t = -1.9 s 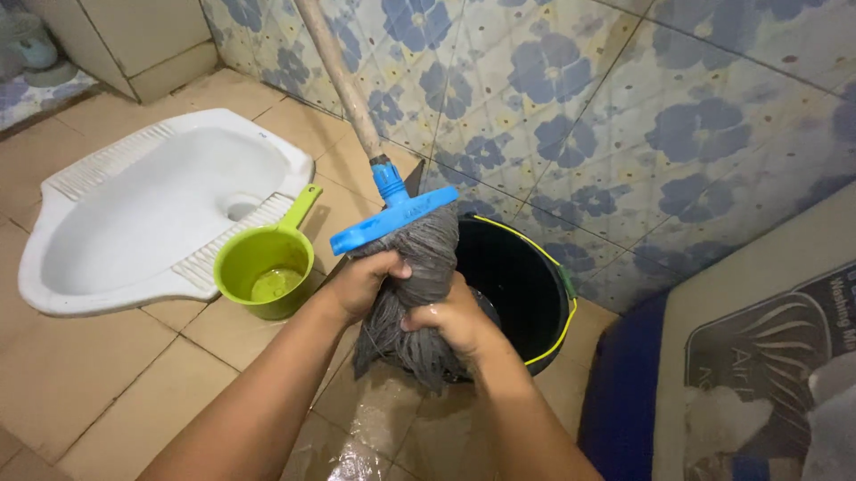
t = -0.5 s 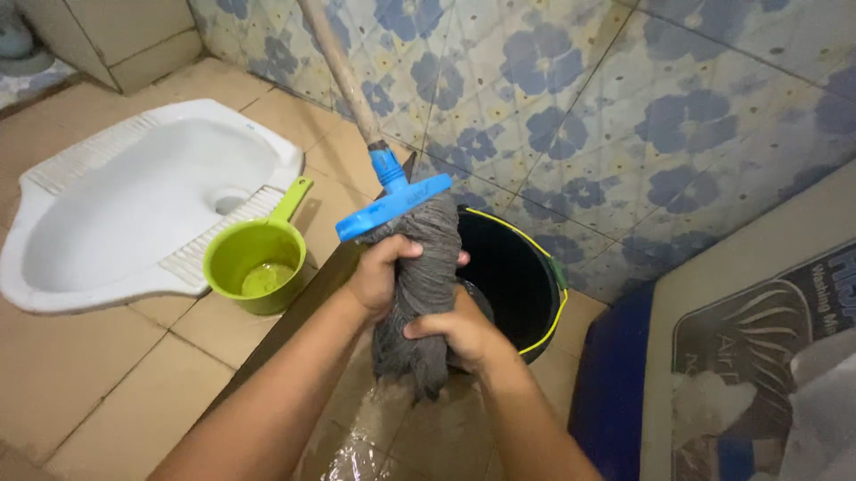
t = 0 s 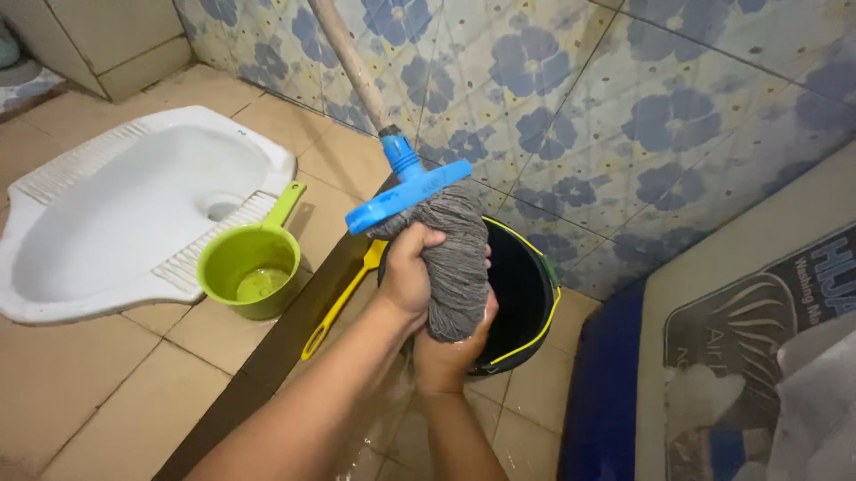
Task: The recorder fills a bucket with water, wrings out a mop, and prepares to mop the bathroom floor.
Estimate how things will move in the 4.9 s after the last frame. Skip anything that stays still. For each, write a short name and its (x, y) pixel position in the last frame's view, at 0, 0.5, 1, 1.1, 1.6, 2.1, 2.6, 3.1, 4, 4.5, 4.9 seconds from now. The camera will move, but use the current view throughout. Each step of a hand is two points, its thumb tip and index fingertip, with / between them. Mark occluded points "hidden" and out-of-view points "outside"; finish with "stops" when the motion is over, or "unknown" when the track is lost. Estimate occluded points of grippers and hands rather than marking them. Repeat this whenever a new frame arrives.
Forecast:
string mop with blue head and long handle: (411, 194) (400, 200) (392, 195) (395, 193) (394, 188) (390, 181) (384, 190) (389, 189) (360, 196) stops
left hand: (434, 232)/(472, 229) (416, 242)/(460, 235) (421, 225)/(456, 234) (422, 223)/(454, 232) (413, 220)/(451, 227) (411, 218)/(454, 226) (415, 212)/(433, 215) (420, 217)/(452, 218) (380, 242)/(432, 240) (382, 241)/(428, 245) (403, 221)/(425, 228)
right hand: (422, 299)/(490, 282) (422, 333)/(426, 295) (416, 339)/(422, 300) (407, 341)/(439, 295) (420, 313)/(436, 284) (422, 355)/(415, 339) (418, 335)/(529, 315) (441, 306)/(477, 258) (423, 379)/(399, 358) (419, 377)/(398, 356) (392, 334)/(455, 286)

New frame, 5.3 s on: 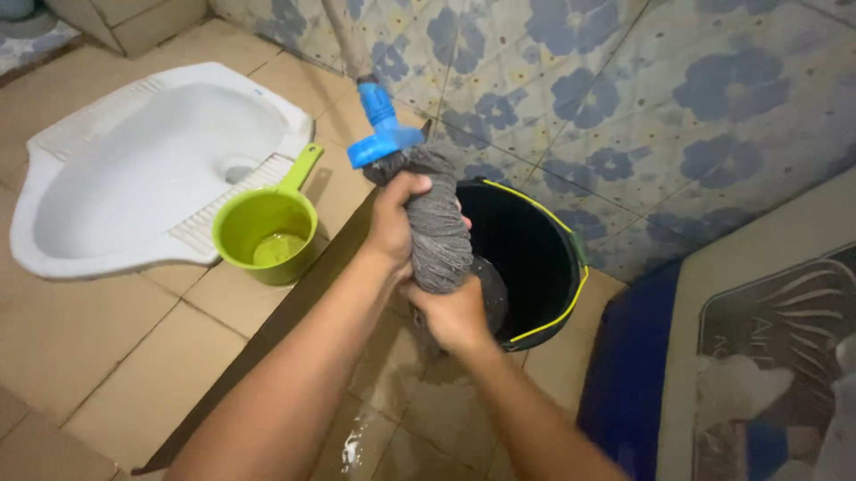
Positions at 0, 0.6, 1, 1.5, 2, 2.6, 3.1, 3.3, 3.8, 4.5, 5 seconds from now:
string mop with blue head and long handle: (387, 143) (386, 132) (385, 136) (368, 131) (353, 135) (323, 132) (228, 147) (178, 167) (83, 170) (28, 131) (45, 139)
black bucket with yellow handle: (506, 265) (506, 265) (506, 265) (506, 265) (506, 265) (513, 268) (508, 135) (428, 44) outside outside outside
left hand: (416, 181)/(444, 194) (410, 177)/(450, 193) (408, 182)/(445, 195) (394, 179)/(431, 194) (378, 181)/(417, 197) (355, 181)/(392, 196) (258, 198)/(312, 217) (206, 211)/(265, 227) (126, 211)/(180, 217) (54, 174)/(101, 179) (74, 185)/(126, 191)
right hand: (415, 276)/(431, 258) (397, 316)/(397, 297) (395, 303)/(409, 286) (375, 308)/(390, 294) (475, 307)/(497, 278) (588, 252)/(591, 256) (616, 107)/(624, 113) (564, 16)/(572, 22) outside outside outside

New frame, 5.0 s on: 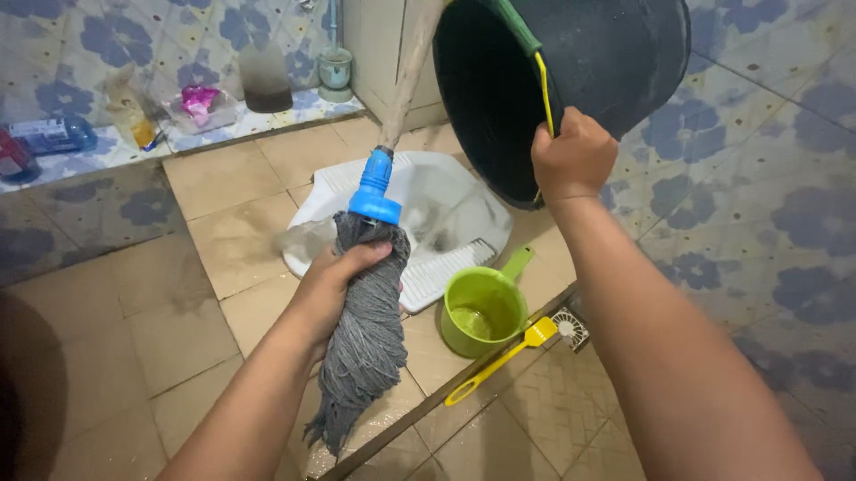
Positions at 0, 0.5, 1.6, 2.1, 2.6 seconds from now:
string mop with blue head and long handle: (374, 208) (371, 218) (569, 349) (658, 418) (795, 465)
black bucket with yellow handle: (551, 83) (576, 97) (615, 450) outside outside
left hand: (383, 248)/(393, 256) (379, 259)/(398, 270) (586, 403)/(579, 350) outside/(602, 368) (533, 474)/(541, 448)
right hand: (545, 123)/(561, 137) (639, 131)/(650, 147) outside outside outside

